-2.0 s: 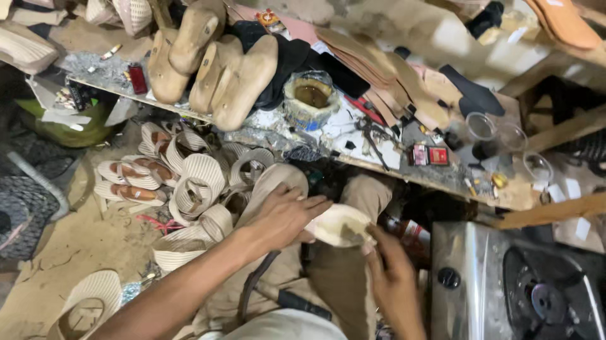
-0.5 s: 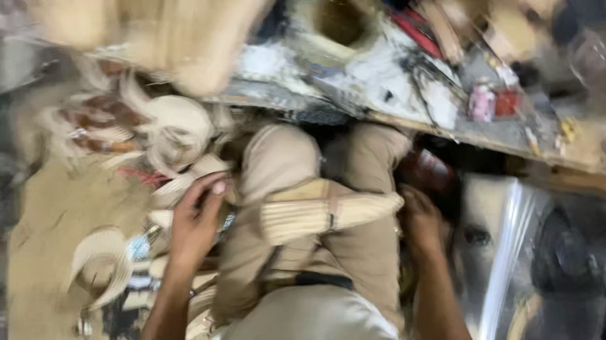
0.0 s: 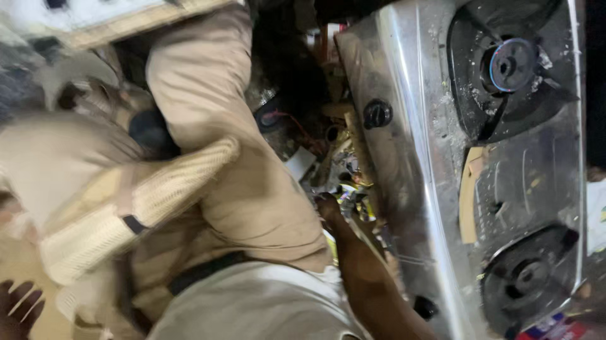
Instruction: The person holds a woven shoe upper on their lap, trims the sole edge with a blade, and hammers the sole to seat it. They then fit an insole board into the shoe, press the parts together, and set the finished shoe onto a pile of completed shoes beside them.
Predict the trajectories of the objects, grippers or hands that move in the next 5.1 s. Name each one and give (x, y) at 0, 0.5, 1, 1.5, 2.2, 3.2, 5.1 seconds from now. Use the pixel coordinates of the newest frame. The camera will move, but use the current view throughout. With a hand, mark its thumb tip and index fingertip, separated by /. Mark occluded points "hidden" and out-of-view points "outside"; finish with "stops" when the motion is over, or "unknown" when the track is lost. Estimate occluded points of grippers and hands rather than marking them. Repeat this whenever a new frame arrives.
cream woven shoe with strap: (137, 210) (137, 210) (137, 210) (137, 210) (155, 173) (139, 158) (149, 144)
cobbler's hammer with black grip: (185, 281) (185, 281) (185, 281) (185, 281) (185, 281) (185, 281) (206, 164)
left hand: (10, 276)/(21, 265) outside (123, 328)/(116, 321) (91, 248)/(55, 215) (157, 187)/(101, 138) (162, 188)/(109, 134) (98, 129)/(71, 118)
right hand: (307, 197)/(303, 191) (309, 160)/(309, 160) (302, 178)/(303, 177) (324, 191)/(325, 187) (598, 32)/(576, 33) (216, 159)/(175, 147) (284, 127)/(283, 137)

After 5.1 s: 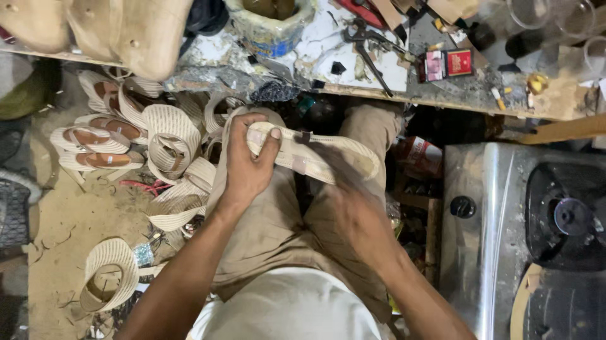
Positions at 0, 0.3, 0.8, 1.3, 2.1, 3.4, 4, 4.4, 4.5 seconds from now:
cream woven shoe with strap: (312, 156) (309, 156) (298, 156) (289, 153) (304, 154) (276, 170) (197, 174) (194, 319) (198, 324)
cobbler's hammer with black grip: (343, 184) (355, 182) (381, 194) (344, 144) (365, 201) (249, 259) stops
left hand: (275, 133)/(264, 120) (275, 136)/(264, 123) (261, 135)/(255, 124) (242, 132)/(250, 121) (302, 182)/(320, 130) (192, 74)/(257, 64) (198, 209)/(208, 193) (172, 315)/(178, 314) (174, 322)/(179, 321)
right hand: (405, 185)/(410, 189) (351, 200)/(354, 184) (361, 208)/(366, 203) (321, 171)/(328, 134) (345, 215)/(347, 204) (323, 238)/(307, 191) (260, 231)/(244, 201) (272, 208)/(263, 193) (271, 207)/(263, 192)

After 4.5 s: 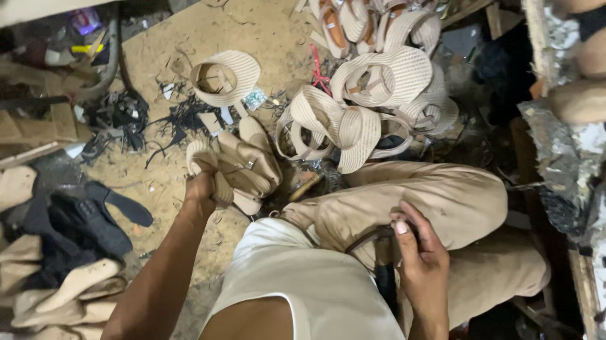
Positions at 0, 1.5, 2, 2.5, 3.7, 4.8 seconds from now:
cream woven shoe with strap: (216, 175) outside hidden hidden hidden hidden
left hand: (218, 160)/(213, 159) (558, 257)/(599, 248) (418, 134)/(432, 144) (415, 112)/(424, 116) (452, 198)/(459, 195) (520, 294)/(535, 269)
right hand: (401, 226)/(402, 207) outside unknown

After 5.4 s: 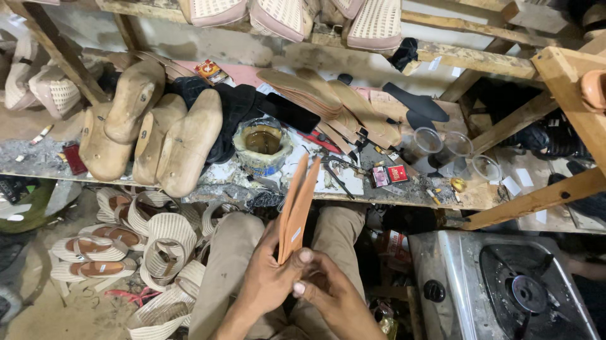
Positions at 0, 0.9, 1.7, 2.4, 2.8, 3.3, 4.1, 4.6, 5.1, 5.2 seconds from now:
orange insole board: (303, 210) (232, 237) (110, 263) (123, 289) (94, 262) (244, 223) (230, 262) (250, 231) (252, 242) (263, 240)
wooden shoe last: (190, 143) (190, 143) (190, 143) (229, 224) (242, 226) (307, 209) (281, 244) (279, 243) (285, 260) (286, 260)
left hand: (309, 250)/(299, 221) (280, 226)/(289, 202) (166, 250)/(174, 238) (190, 220)/(228, 200) (200, 225)/(236, 200) (304, 240)/(295, 190) (266, 257)/(258, 213) (267, 230)/(255, 217) (256, 246)/(250, 237) (250, 248)/(245, 240)
right hand: (299, 288)/(300, 254) (554, 231)/(556, 225) (190, 191)/(222, 158) (258, 274)/(261, 220) (260, 273)/(263, 216) (341, 246)/(343, 221) (294, 254)/(292, 221) (294, 250)/(292, 214) (309, 138)/(299, 132) (311, 141)/(297, 132)

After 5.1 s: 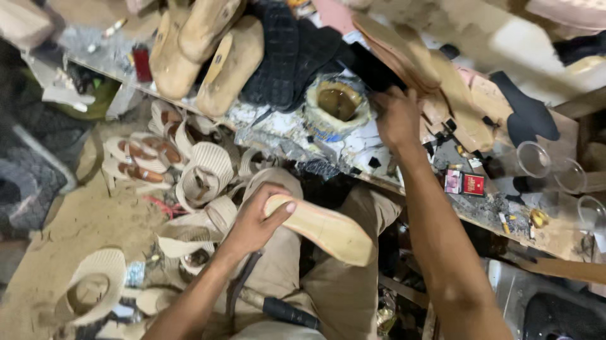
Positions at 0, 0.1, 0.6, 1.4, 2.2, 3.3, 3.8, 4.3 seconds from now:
orange insole board: (319, 228) (319, 228) (326, 224) (329, 222) (322, 217) (320, 217) (316, 209) (324, 207)
wooden shoe last: (319, 232) (319, 231) (326, 228) (328, 226) (321, 222) (320, 221) (315, 212) (323, 210)
left hand: (292, 206)/(288, 195) (286, 206)/(282, 195) (297, 199)/(294, 190) (299, 197)/(295, 187) (301, 200)/(293, 188) (306, 197)/(300, 187) (298, 190)/(294, 180) (319, 200)/(318, 192)
right hand: (380, 110)/(370, 99) (380, 113)/(368, 98) (376, 117)/(366, 101) (401, 120)/(404, 119) (342, 224)/(342, 219) (327, 209)/(327, 200) (309, 226)/(325, 193) (308, 222)/(348, 178)

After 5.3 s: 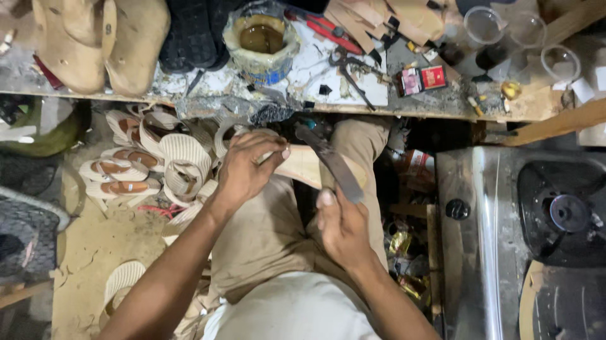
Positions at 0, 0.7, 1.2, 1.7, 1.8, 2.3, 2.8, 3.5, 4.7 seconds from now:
cobbler's hammer with black grip: (336, 179) (322, 188) (305, 228) (280, 260) stops
orange insole board: (305, 164) (317, 163) (308, 163) (278, 153) (270, 151) hidden hidden hidden hidden
wooden shoe last: (305, 169) (317, 168) (308, 168) (309, 150) (294, 150) (245, 152) (251, 169) (234, 188) (236, 186)
left hand: (285, 154)/(283, 148) (283, 151)/(272, 127) (288, 161)/(298, 132) (315, 180)/(332, 128) (308, 164)/(299, 110) (201, 130)/(267, 114) (202, 140)/(253, 119) (208, 159)/(238, 148) (211, 158)/(240, 146)
right hand: (321, 192)/(318, 170) (320, 204)/(322, 177) (301, 238)/(302, 206) (294, 242)/(294, 207) (295, 241)/(303, 190) (283, 239)/(291, 168) (283, 237)/(287, 186) (359, 102)/(371, 73) (375, 34)/(383, 32)

